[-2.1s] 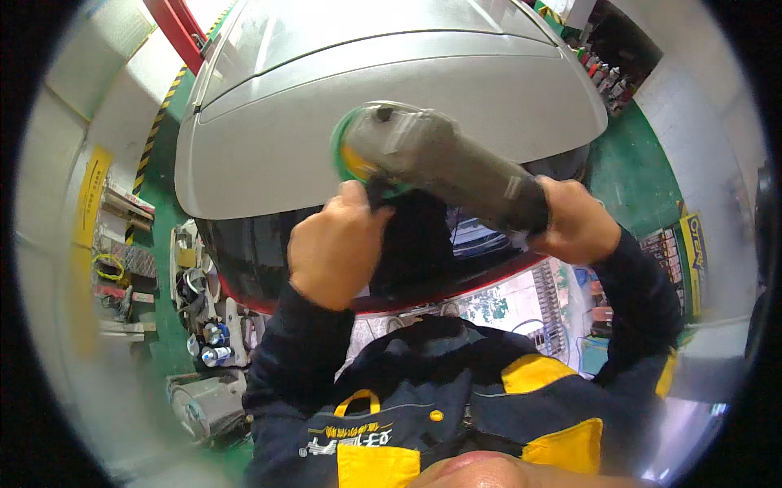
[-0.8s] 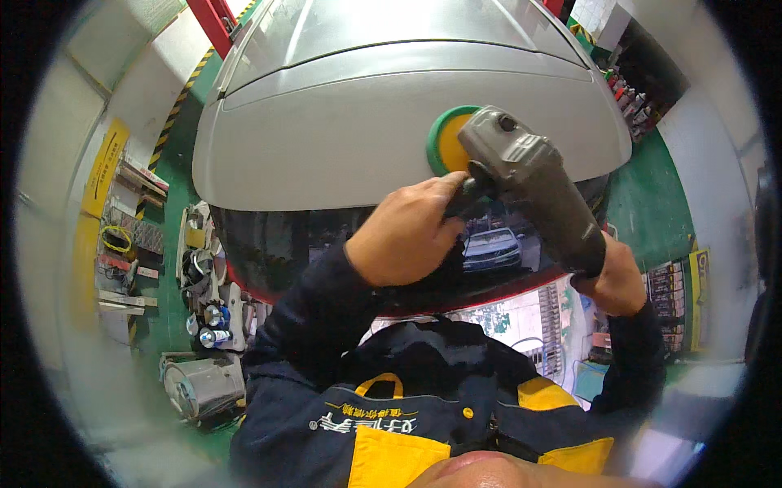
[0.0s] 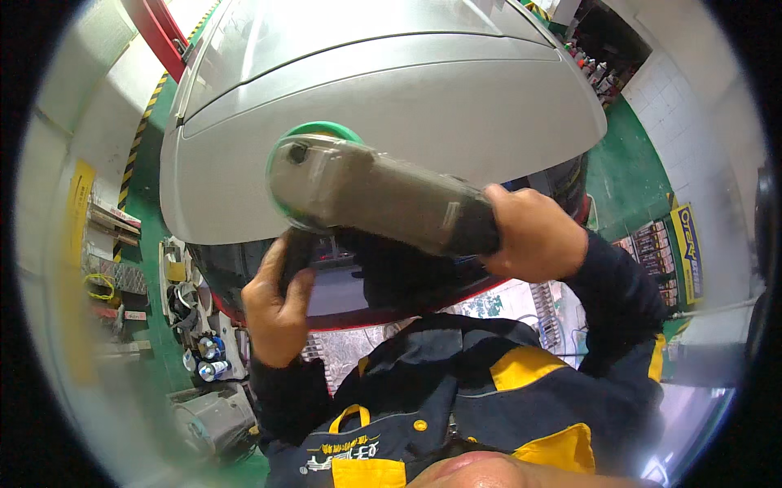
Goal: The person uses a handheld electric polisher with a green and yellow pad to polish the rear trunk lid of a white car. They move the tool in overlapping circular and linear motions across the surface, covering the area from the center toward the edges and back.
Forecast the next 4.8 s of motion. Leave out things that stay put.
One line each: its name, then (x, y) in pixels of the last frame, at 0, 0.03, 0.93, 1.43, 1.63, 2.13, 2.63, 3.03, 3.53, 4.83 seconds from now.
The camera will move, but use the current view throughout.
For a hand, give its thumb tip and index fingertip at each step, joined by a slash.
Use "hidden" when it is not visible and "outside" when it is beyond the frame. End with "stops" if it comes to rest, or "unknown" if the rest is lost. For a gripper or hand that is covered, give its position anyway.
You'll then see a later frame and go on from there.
gray electric polisher with green and yellow pad: (373, 198) (391, 189) (518, 164) (279, 209) (224, 208) (366, 190) (601, 163) (616, 157) (383, 140) (604, 107)
left hand: (305, 275)/(289, 236) (321, 270)/(306, 229) (478, 218)/(451, 179) (245, 277)/(234, 256) (200, 270)/(196, 255) (295, 247)/(283, 224) (560, 163)/(545, 149) (583, 147)/(561, 142) (315, 189)/(308, 175) (557, 84)/(534, 84)
right hand: (484, 256)/(485, 211) (498, 255)/(500, 212) (582, 250)/(576, 215) (405, 246)/(392, 208) (338, 230)/(327, 195) (475, 260)/(469, 217) (619, 247)/(619, 222) (633, 232)/(630, 213) (489, 213)/(469, 179) (626, 174)/(625, 164)

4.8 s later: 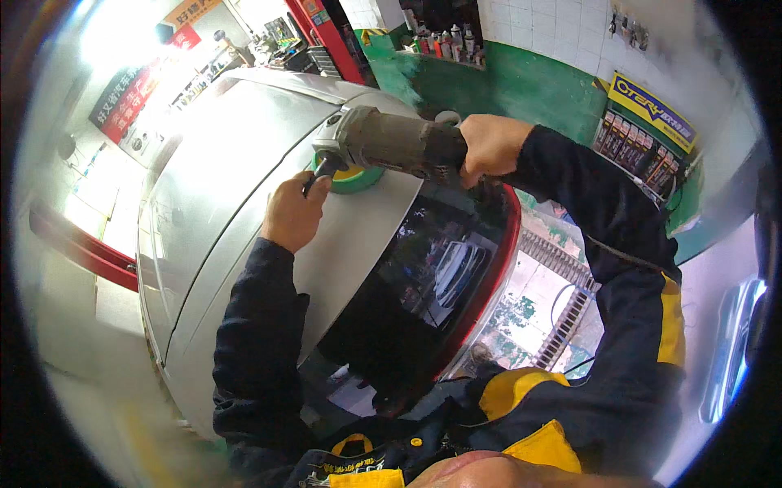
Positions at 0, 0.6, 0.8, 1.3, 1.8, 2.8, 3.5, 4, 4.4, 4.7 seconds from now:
gray electric polisher with green and yellow pad: (389, 144) (418, 83) (450, 91) (439, 138) (403, 167) (364, 106) (427, 139) (429, 161) (381, 108) (374, 101)
left hand: (323, 179)/(316, 191) (357, 90)/(345, 104) (392, 89)/(374, 102) (373, 161)/(354, 170) (327, 187)/(312, 197) (307, 122)/(294, 133) (367, 162)/(349, 175) (373, 188)/(354, 202) (334, 126)/(316, 138) (320, 120)/(304, 136)
right hand: (468, 185)/(467, 170) (459, 109)/(468, 109) (496, 124)/(499, 124) (508, 196)/(515, 185) (474, 226)/(479, 212) (416, 134)/(421, 130) (504, 187)/(499, 174) (511, 213)/(502, 197) (445, 136)/(446, 131) (431, 123)/(436, 118)

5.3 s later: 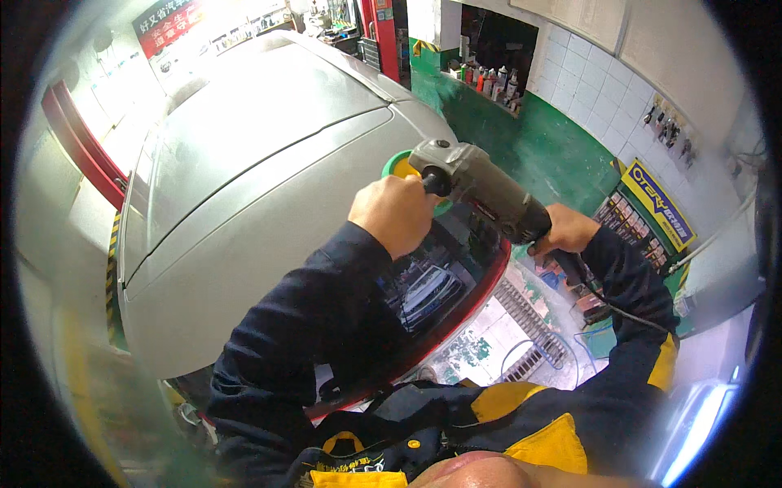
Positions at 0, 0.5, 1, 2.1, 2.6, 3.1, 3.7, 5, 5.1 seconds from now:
gray electric polisher with green and yellow pad: (479, 189) (439, 190) (436, 122) (467, 172) (415, 105) (458, 145) (461, 146) (179, 213) (160, 230)
left hand: (436, 199)/(409, 208) (383, 207)/(362, 209) (385, 120)/(362, 127) (419, 182)/(398, 189) (369, 106)/(350, 113) (409, 150)/(388, 156) (411, 154)/(392, 160) (160, 246)/(159, 253) (145, 262)/(145, 268)
right hand: (531, 256)/(526, 239) (498, 261)/(496, 243) (482, 172)/(486, 169) (521, 241)/(517, 224) (462, 142)/(464, 140) (511, 199)/(510, 191) (515, 206)/(513, 195) (234, 227)/(238, 215) (210, 240)/(214, 228)

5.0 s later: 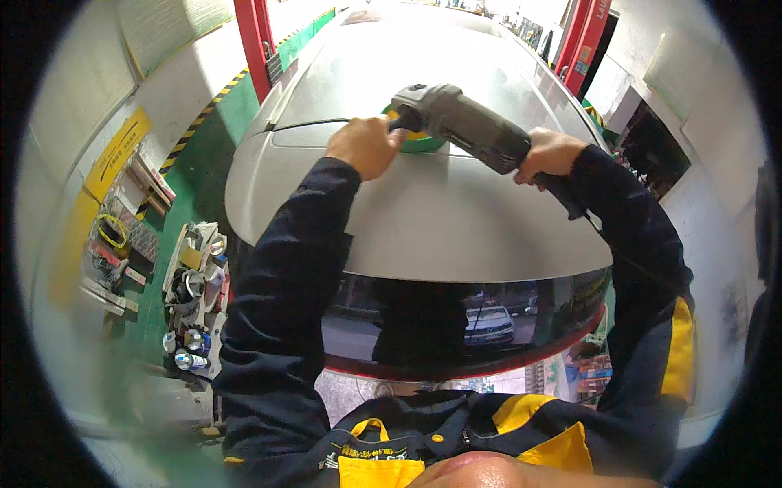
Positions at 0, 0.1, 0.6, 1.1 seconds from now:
gray electric polisher with green and yellow pad: (462, 124) (422, 120) (318, 111) (453, 119)
left hand: (404, 132)/(382, 136) (364, 132)/(345, 136) (271, 134)/(260, 142) (387, 125)/(367, 134)
right hand: (521, 182)/(522, 173) (486, 172)/(489, 165) (369, 134)/(381, 126) (512, 163)/(515, 156)

